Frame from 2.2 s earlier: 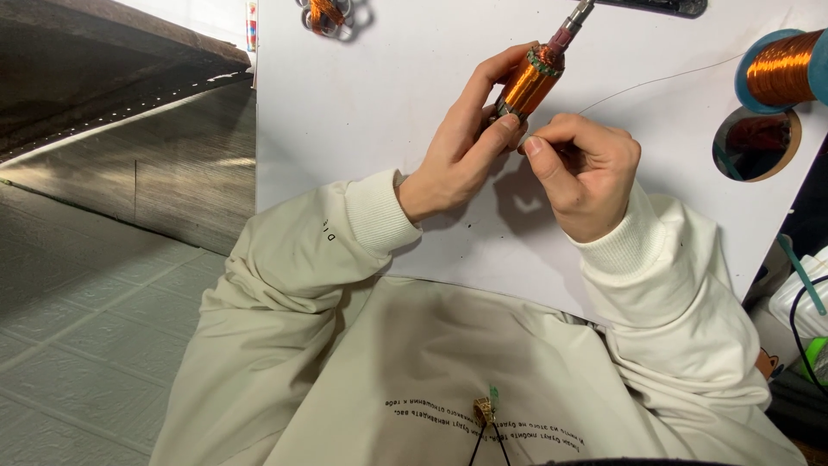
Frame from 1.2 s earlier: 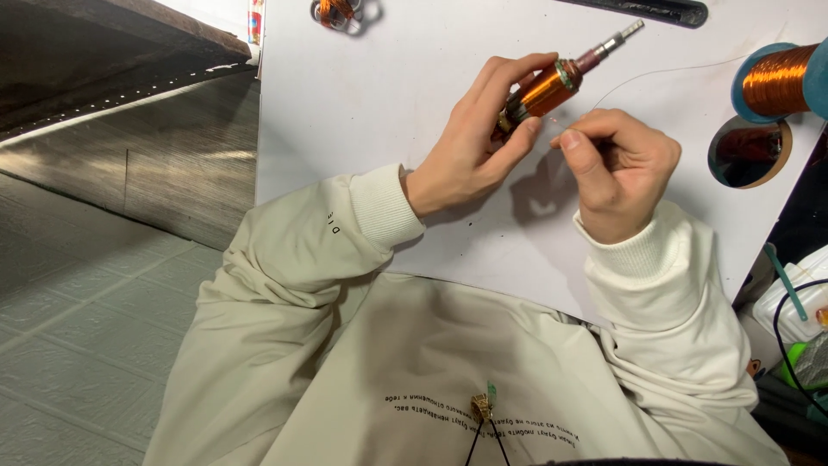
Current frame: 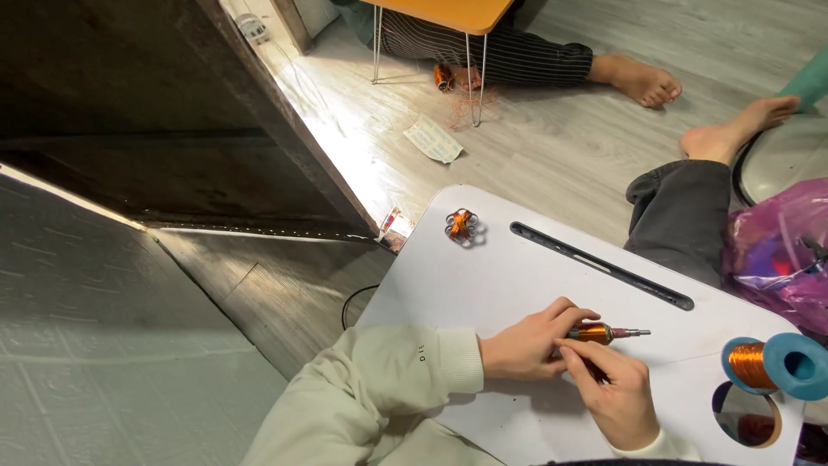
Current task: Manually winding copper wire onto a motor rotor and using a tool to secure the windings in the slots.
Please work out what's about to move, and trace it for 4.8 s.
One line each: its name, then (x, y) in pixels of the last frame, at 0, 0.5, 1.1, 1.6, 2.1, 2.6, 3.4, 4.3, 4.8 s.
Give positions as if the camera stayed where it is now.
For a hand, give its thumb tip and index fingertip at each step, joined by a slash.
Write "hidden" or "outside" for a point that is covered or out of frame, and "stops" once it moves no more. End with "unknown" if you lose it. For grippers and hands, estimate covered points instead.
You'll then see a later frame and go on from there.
copper-wound motor rotor: (591, 334) (587, 317) (586, 311) stops
left hand: (575, 360)/(595, 319) (572, 334)/(590, 299) (573, 323)/(585, 284) (569, 328)/(587, 292) (574, 324)/(596, 297) (571, 314)/(591, 299) (573, 308)/(595, 305) (570, 309)/(593, 307) (569, 320)/(592, 310)
right hand: (568, 352)/(562, 343) (562, 357)/(553, 350) (575, 352)/(567, 364) (586, 353)/(586, 373) (589, 346)/(591, 364) (583, 346)/(586, 363) (580, 333)/(581, 352) (580, 330)/(581, 341) (581, 331)/(580, 345)

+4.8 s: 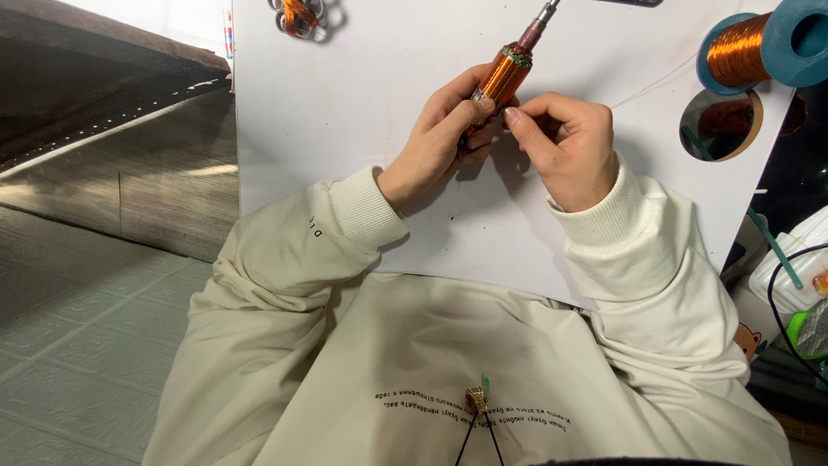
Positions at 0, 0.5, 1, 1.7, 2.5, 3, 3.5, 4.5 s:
left hand: (487, 107)/(517, 76) (474, 107)/(511, 63) (479, 106)/(505, 61) (470, 102)/(514, 50) (474, 106)/(510, 58) (475, 98)/(503, 54) (474, 102)/(500, 49) (481, 95)/(516, 54)

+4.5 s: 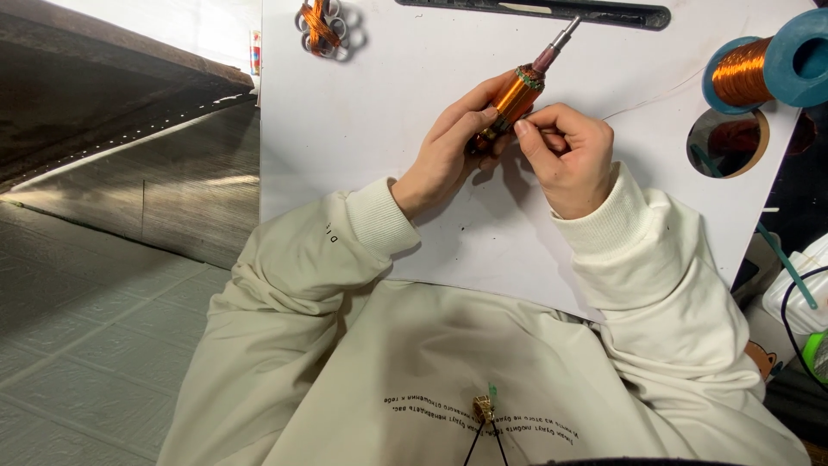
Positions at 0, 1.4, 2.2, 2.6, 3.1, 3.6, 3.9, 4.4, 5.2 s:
copper-wound motor rotor: (516, 97) (513, 99) (519, 98) (515, 96) (528, 103) (529, 112) (521, 92) (524, 95) (524, 107)
left hand: (493, 111)/(527, 74) (483, 125)/(513, 82) (500, 119)/(523, 83) (492, 121)/(520, 79) (502, 139)/(528, 79) (508, 142)/(532, 83) (504, 116)/(537, 64) (502, 111)/(536, 97) (500, 131)/(533, 120)
right hand: (521, 122)/(527, 140) (520, 121)/(518, 138) (520, 125)/(524, 143) (519, 126)/(522, 142) (534, 134)/(541, 152) (538, 140)/(541, 156) (532, 120)/(527, 134) (525, 123)/(526, 140) (519, 128)/(523, 144)

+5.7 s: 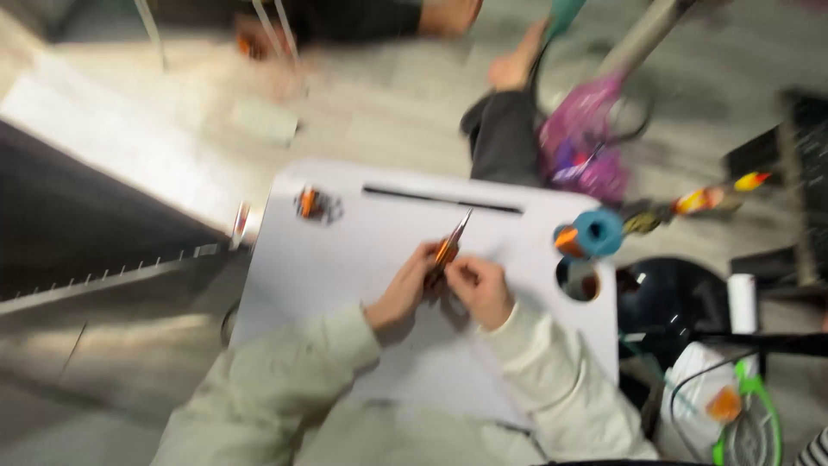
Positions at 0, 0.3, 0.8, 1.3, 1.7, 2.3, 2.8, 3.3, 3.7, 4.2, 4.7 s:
left hand: (435, 259)/(452, 255) (430, 271)/(448, 259) (432, 275)/(449, 248) (431, 271)/(447, 246) (435, 273)/(448, 247) (442, 254)/(454, 244) (432, 263)/(449, 248) (436, 268)/(452, 253) (439, 257)/(453, 242) (431, 268)/(453, 253) (438, 269)/(454, 255)
right hand: (448, 270)/(449, 274) (448, 279)/(454, 289) (452, 277)/(458, 288) (457, 274)/(465, 288) (456, 275)/(464, 288) (453, 274)/(462, 286) (452, 270)/(455, 281) stops

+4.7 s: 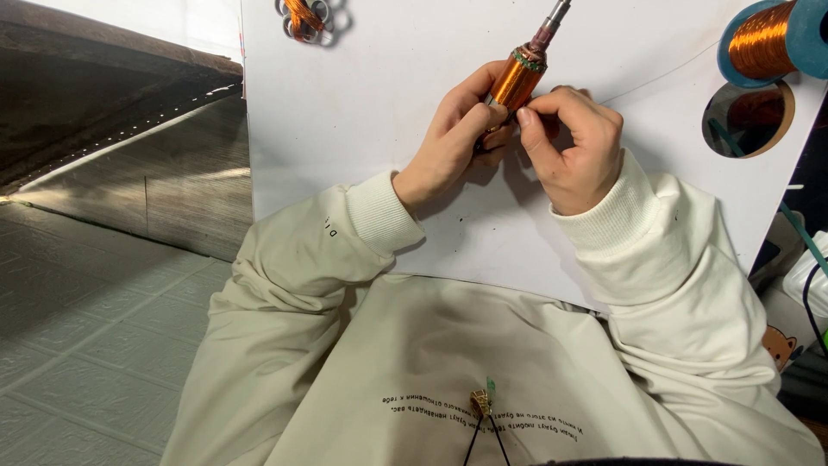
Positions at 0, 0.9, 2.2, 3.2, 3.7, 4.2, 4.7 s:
left hand: (502, 112)/(532, 84) (503, 90)/(531, 61) (493, 102)/(522, 55) (498, 105)/(521, 53) (499, 90)/(525, 55) (502, 105)/(524, 60) (500, 104)/(526, 62)
right hand: (525, 107)/(530, 124) (525, 106)/(529, 121) (520, 98)/(515, 116) (522, 101)/(522, 119) stops

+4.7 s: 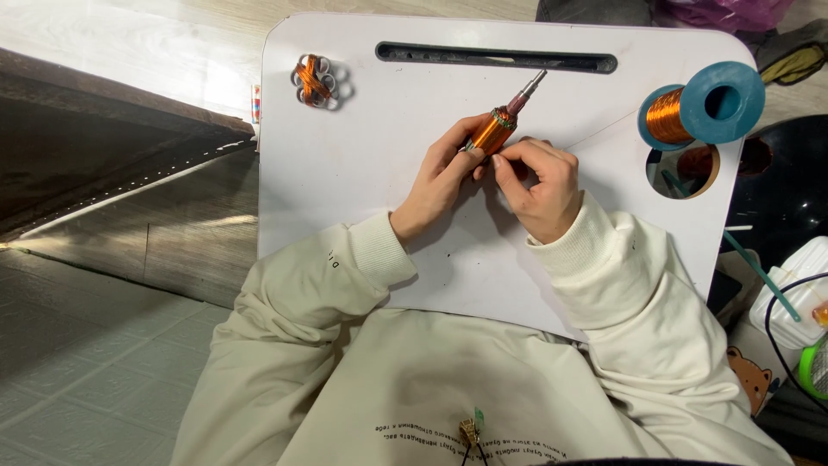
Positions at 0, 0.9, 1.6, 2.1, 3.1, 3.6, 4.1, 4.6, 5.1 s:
blue spool of copper wire: (688, 111) (688, 111) (688, 111) (688, 111) (677, 120) (671, 124) (669, 124) (658, 128) (653, 131)
left hand: (477, 155)/(496, 123) (487, 143)/(510, 115) (479, 139)/(501, 112) (489, 158)/(506, 116) (489, 145)/(508, 122) (473, 144)/(500, 131) (480, 144)/(503, 117) (474, 146)/(501, 133) (485, 139)/(508, 128)
right hand: (495, 152)/(495, 166) (500, 151)/(503, 165) (499, 153)/(499, 169) (498, 154)/(496, 176) (499, 159)/(502, 181) stops

